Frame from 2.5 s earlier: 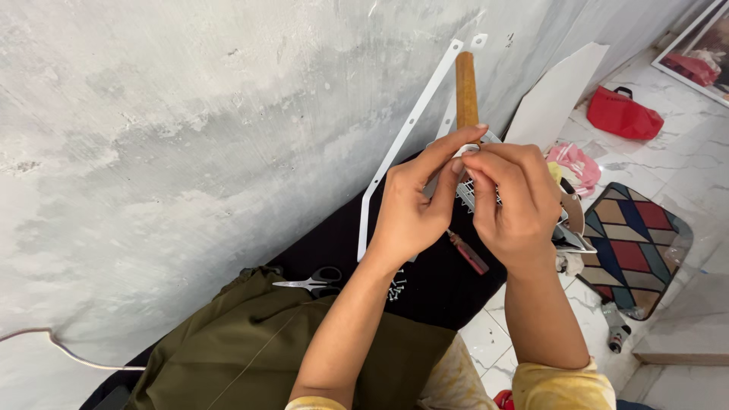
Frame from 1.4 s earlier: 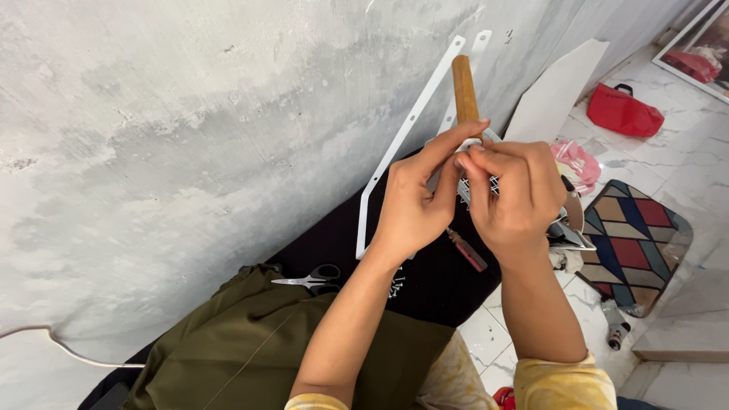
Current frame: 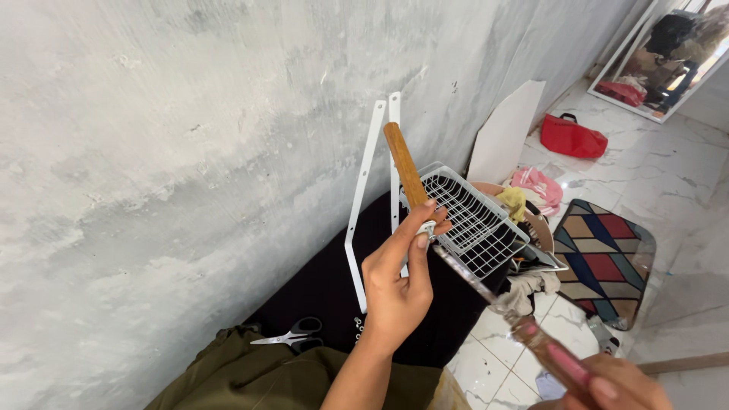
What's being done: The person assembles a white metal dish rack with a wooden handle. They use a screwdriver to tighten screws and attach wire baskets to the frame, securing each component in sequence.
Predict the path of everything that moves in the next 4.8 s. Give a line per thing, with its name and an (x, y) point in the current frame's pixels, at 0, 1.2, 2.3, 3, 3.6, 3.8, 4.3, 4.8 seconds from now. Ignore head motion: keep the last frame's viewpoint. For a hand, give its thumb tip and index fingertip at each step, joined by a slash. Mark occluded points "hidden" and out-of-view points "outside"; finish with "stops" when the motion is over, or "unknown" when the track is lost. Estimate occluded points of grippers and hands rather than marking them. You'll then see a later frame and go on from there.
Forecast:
white metal rack frame with wooden handle: (406, 166) (413, 157) (420, 153) (394, 145) (412, 165) (412, 151) (416, 145) (431, 151)
screwdriver with pink handle: (526, 328) (521, 296) (536, 279) (546, 248) (569, 233) (572, 233) (567, 249) (573, 258)
left hand: (423, 233)/(428, 202) (433, 215)/(444, 179) (446, 201)/(453, 171) (444, 188)/(438, 155) (435, 174)/(406, 138) (445, 161)/(417, 121) (456, 169)/(431, 124) (465, 173)/(446, 132)
right hand: (566, 363)/(601, 352) (537, 344)/(553, 336) (542, 321)/(561, 315) (556, 277)/(594, 266) (591, 254)/(623, 245) (592, 257)/(626, 244) (597, 259)/(605, 251) (605, 277)/(618, 265)

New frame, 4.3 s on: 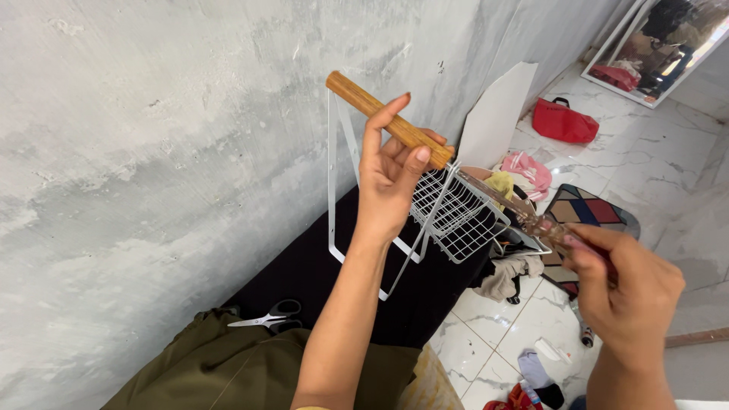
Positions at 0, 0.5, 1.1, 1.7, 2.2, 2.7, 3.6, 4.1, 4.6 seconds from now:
white metal rack frame with wooden handle: (390, 121) (406, 127) stops
left hand: (431, 146)/(405, 98) (440, 149)/(422, 107) (437, 144)/(416, 105) (438, 144)/(414, 102) (439, 146)/(417, 103) (438, 148)/(415, 104) (435, 144)/(414, 104) (439, 146)/(422, 108) (440, 150)/(421, 111)
right hand: (573, 237)/(581, 228) (580, 255)/(593, 243) (580, 249)/(579, 231) (562, 244)/(594, 228) (578, 254)/(584, 241) (553, 257)/(585, 246) (575, 233)/(562, 218) (555, 255)/(584, 240) (565, 272)/(579, 266)

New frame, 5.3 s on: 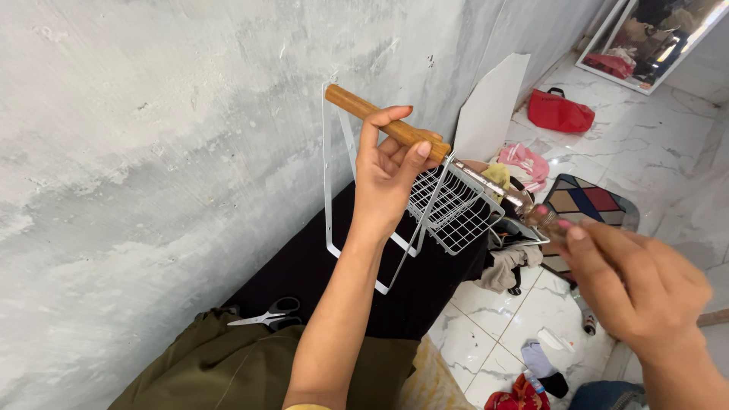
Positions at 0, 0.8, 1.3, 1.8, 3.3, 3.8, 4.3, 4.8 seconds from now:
left hand: (427, 143)/(407, 110) (427, 143)/(411, 113) (427, 144)/(407, 112) (422, 140)/(404, 113) (425, 144)/(407, 125) (425, 145)/(405, 129) stops
right hand: (568, 242)/(582, 238) (552, 237)/(576, 219) (560, 247)/(579, 238) (537, 245)/(557, 206) (558, 225)/(567, 212) (534, 247)/(554, 232) (542, 241)/(565, 218) (564, 220)/(557, 211)

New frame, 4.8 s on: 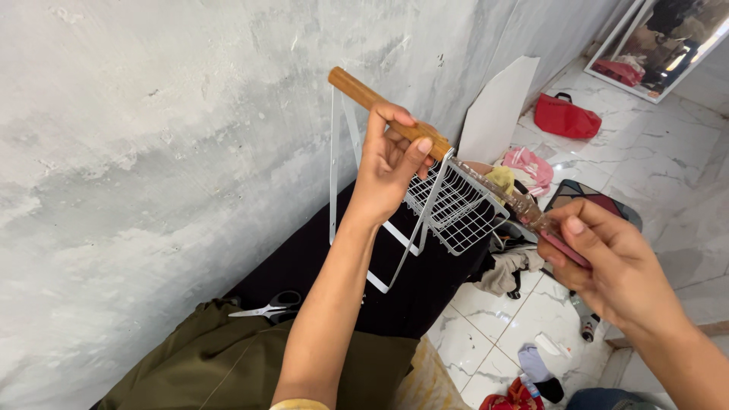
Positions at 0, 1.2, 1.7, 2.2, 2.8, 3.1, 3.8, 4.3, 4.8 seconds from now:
white metal rack frame with wooden handle: (390, 114) (392, 116) (392, 118) (391, 116) (397, 120) (396, 117) (400, 128) (407, 124) (414, 130)
screwdriver with pink handle: (529, 213) (532, 216) (534, 207) (533, 214) (537, 225) (536, 218) (499, 278) (431, 278) (412, 258)
left hand: (427, 138)/(409, 122) (431, 137)/(414, 121) (432, 139)/(414, 121) (430, 138)/(411, 123) (435, 140)/(417, 125) (434, 138)/(416, 126) (409, 155)/(375, 91) (307, 181)/(298, 157) (352, 189)/(338, 159)
right hand: (568, 223)/(561, 214) (539, 237)/(563, 229) (552, 241)/(565, 216) (558, 243)/(566, 222) (539, 252)/(565, 229) (551, 239)/(561, 224) (520, 295)/(518, 277) (443, 296)/(446, 280) (415, 258)/(462, 221)

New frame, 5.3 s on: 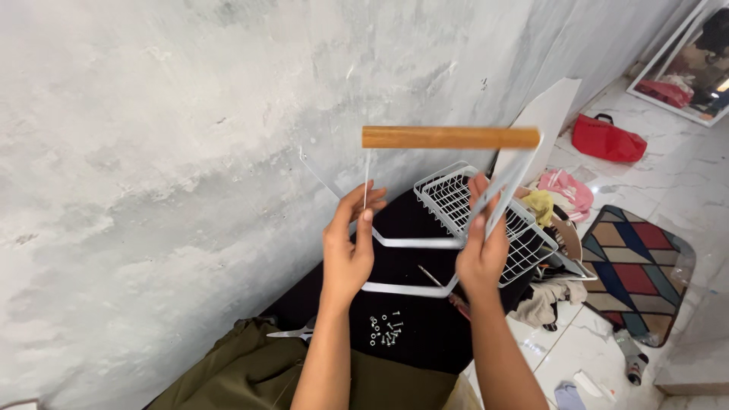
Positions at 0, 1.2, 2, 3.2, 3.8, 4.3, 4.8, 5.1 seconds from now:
white metal rack frame with wooden handle: (450, 138) (411, 125) (418, 129) (423, 149) (421, 145) (418, 149) stops
left hand: (369, 210)/(370, 183) (387, 221)/(393, 211) (399, 228)/(403, 218) (424, 218)/(423, 207) (424, 218)/(427, 210) (428, 219)/(425, 211) (426, 221)/(419, 212) (420, 216)/(411, 209)
right hand: (481, 216)/(494, 183) (419, 235)/(413, 209) (430, 247)/(418, 243) (423, 241)/(416, 232) (428, 239)/(423, 230) (449, 182)/(425, 162) (444, 188)/(423, 172) (442, 187)/(424, 169)

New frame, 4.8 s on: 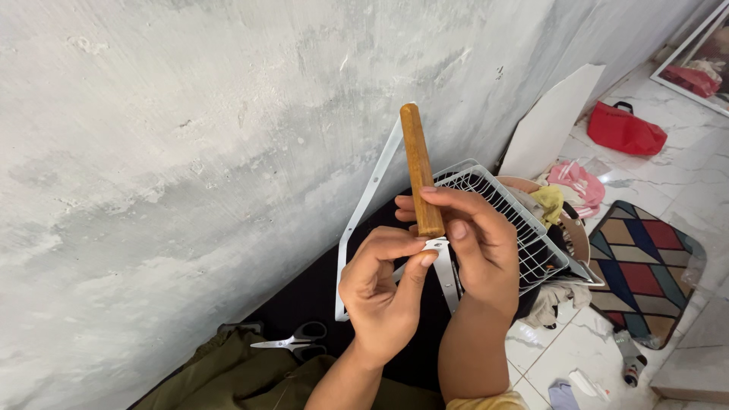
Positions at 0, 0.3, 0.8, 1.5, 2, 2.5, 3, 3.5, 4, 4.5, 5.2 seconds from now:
left hand: (431, 254)/(423, 245) (423, 246)/(413, 239) (431, 268)/(436, 247) (423, 257)/(408, 251) (427, 250)/(404, 229) (427, 248)/(396, 224) (424, 244)/(392, 220) (428, 246)/(396, 219) (430, 250)/(427, 215) (430, 239)/(437, 211) (426, 227)/(439, 208)
right hand: (455, 219)/(430, 193) (454, 219)/(431, 190) (468, 218)/(443, 178) (462, 228)/(442, 184) (459, 234)/(434, 198) (456, 233)/(435, 198) (456, 228)/(436, 198) (458, 228)/(437, 196) (470, 237)/(445, 208) (485, 235)/(443, 194) (396, 351)/(394, 343)

